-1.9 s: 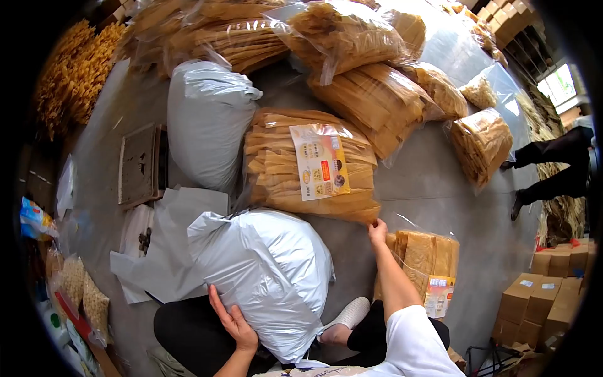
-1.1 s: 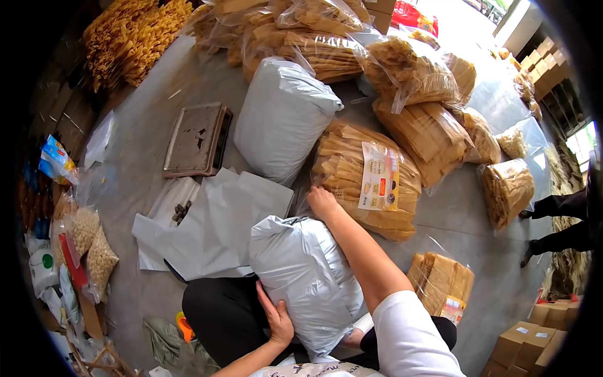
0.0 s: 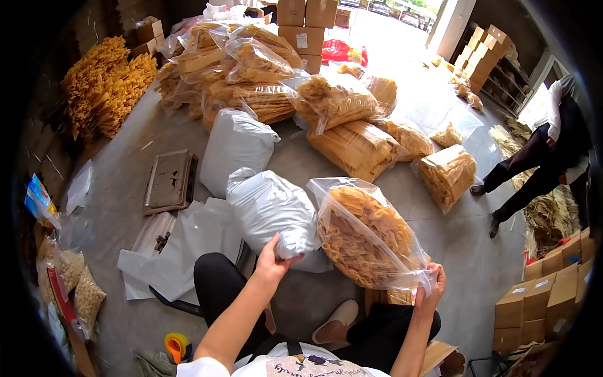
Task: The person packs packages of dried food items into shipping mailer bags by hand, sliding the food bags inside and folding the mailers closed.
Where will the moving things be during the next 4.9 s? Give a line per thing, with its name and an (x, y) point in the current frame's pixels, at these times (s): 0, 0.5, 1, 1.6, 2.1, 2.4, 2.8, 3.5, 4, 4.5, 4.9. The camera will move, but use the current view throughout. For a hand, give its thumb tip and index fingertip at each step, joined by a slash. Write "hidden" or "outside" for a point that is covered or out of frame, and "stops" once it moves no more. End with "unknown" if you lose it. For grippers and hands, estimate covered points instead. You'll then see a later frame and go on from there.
filled grey mailer bag: (273, 212) (307, 178) stops
clear labelled bag of dried tofu strips: (367, 234) (370, 252) (372, 240) (334, 302) (314, 293) (314, 261) (343, 268) (334, 296) (314, 294) (315, 286) (312, 285)
left hand: (277, 232)/(285, 234) (331, 204)/(330, 195) (353, 185)/(353, 187) (242, 252)/(255, 244) (229, 265)/(246, 285) (250, 215)/(257, 226) (92, 289)/(152, 308) outside (209, 292)/(208, 289) (218, 286)/(219, 284) (225, 263)/(222, 264)
right hand: (439, 266)/(431, 270) (424, 303)/(419, 307) (430, 287)/(422, 293) (456, 295)/(452, 300) (400, 292)/(400, 301) (384, 254)/(382, 257) (520, 296)/(520, 291) outside outside/(265, 365) outside/(257, 353) outside/(257, 355)

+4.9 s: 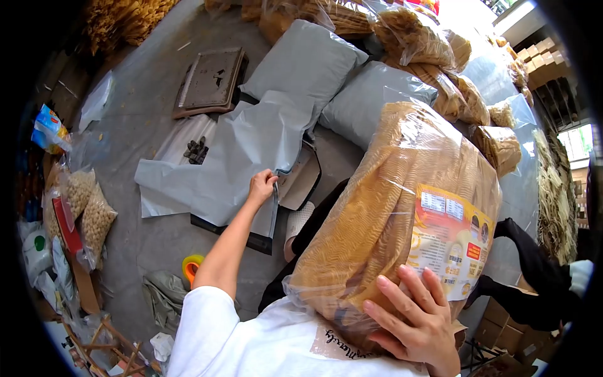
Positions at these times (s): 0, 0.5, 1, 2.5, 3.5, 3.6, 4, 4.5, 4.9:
clear labelled bag of dried tofu strips: (405, 221) (405, 223) (405, 221) (406, 255) stops
grey mailer bag with black lining: (250, 156) (253, 161) (256, 162) (274, 185) (576, 238) (570, 241) (573, 178) (531, 244) (506, 160)
left hand: (276, 177)/(271, 178) (265, 213)/(265, 215) (266, 209)/(269, 213) (321, 157)/(323, 147) (544, 306)/(579, 253) unknown
right hand: (370, 340)/(366, 307) (370, 336)/(368, 305) (369, 334)/(367, 302) (388, 256)/(395, 199) unknown

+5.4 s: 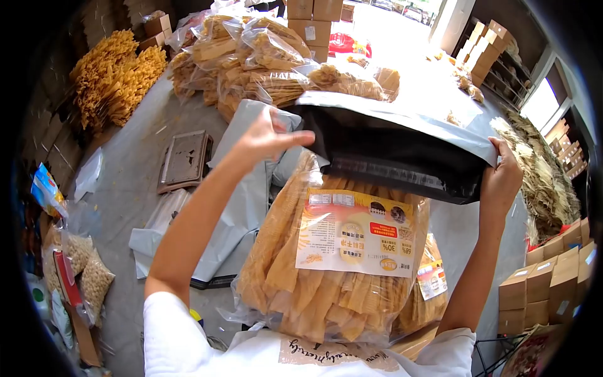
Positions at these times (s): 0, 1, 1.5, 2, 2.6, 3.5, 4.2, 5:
grey mailer bag with black lining: (394, 146) (405, 147) (393, 144) (370, 174) (360, 178) (373, 182) (365, 183) (390, 181)
left hand: (307, 133)/(282, 115) (301, 145)/(301, 143) (290, 129)/(288, 131) (265, 169)/(264, 166) (252, 176)/(246, 167) (288, 188)/(283, 153) (262, 199)/(254, 198) (285, 129)/(295, 120)
right hand: (498, 165)/(494, 138) (511, 148)/(506, 120) (515, 163)/(510, 135) (503, 196)/(498, 175) (504, 190)/(502, 178) (504, 191)/(504, 176) (499, 209)/(494, 187) (494, 209)/(492, 191)

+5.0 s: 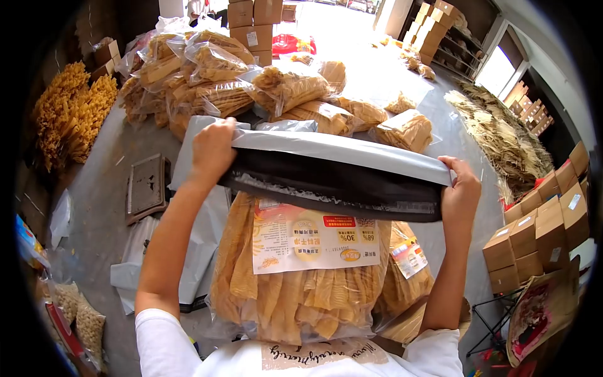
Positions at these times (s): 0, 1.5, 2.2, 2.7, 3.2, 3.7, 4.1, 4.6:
grey mailer bag with black lining: (334, 170) (293, 136) (301, 140) (327, 140) (316, 151) (316, 147) (316, 167) (310, 177)
left hand: (227, 139)/(235, 128) (247, 139)/(243, 150) (247, 143)/(241, 154) (244, 144)/(243, 154) (255, 178)/(250, 178) (241, 183)/(238, 182) (224, 210)/(218, 213) (230, 202)/(232, 193)
right hand: (452, 177)/(445, 159) (407, 166)/(408, 163) (402, 156)/(401, 155) (400, 157)/(397, 149) (383, 181)/(391, 166) (377, 207)/(377, 203) (384, 250)/(386, 243) (405, 231)/(404, 219)

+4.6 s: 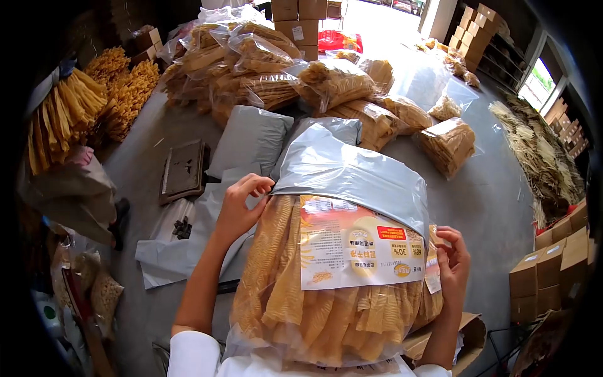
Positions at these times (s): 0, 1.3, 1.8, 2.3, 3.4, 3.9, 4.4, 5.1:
clear labelled bag of dried tofu strips: (334, 264) (334, 264) (334, 264) (334, 264) (306, 333) (325, 316) (321, 268) (331, 231)
grey mailer bag with black lining: (351, 179) (360, 184) (349, 191) (338, 211) (321, 228) (331, 265) (332, 235) (351, 216)
left hand: (266, 195)/(269, 186) (275, 205)/(282, 197) (268, 229)/(268, 226) (256, 285)/(245, 277) (234, 291)/(228, 298) (249, 275)/(246, 289) (269, 226)/(263, 223) (276, 182)/(281, 176)
right hand: (439, 247)/(440, 234) (422, 252)/(422, 239) (427, 261)/(425, 260) (409, 311)/(414, 305) (404, 324)/(401, 330) (414, 323)/(405, 330) (400, 268)/(395, 279) (386, 274)/(386, 276)

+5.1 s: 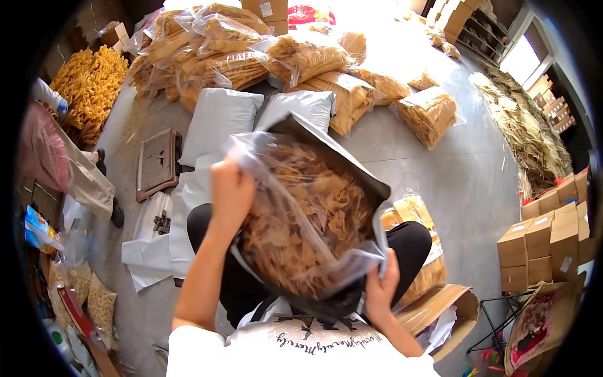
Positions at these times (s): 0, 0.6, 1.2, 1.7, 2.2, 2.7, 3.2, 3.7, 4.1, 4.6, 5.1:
clear labelled bag of dried tofu strips: (303, 217) (299, 224) (298, 234) (304, 240) (304, 240) (306, 226) (306, 230) (307, 222) stops
grey mailer bag with black lining: (325, 198) (314, 232) (309, 229) (313, 231) (309, 232) (306, 224) stops
left hand: (242, 167)/(246, 159) (290, 170)/(295, 162) (295, 158)/(297, 154) (301, 160)/(302, 155) (296, 211)/(295, 198) (316, 286)/(317, 281) (305, 239)/(301, 233) (308, 238)/(308, 248) stops
right hand: (370, 257)/(370, 258) (317, 298)/(321, 293) (304, 196)/(306, 173) (297, 187)/(298, 177) (299, 194)/(304, 187) (321, 295)/(327, 281) (321, 303)/(321, 297) (305, 253)/(319, 243) (316, 246)/(319, 244) stops

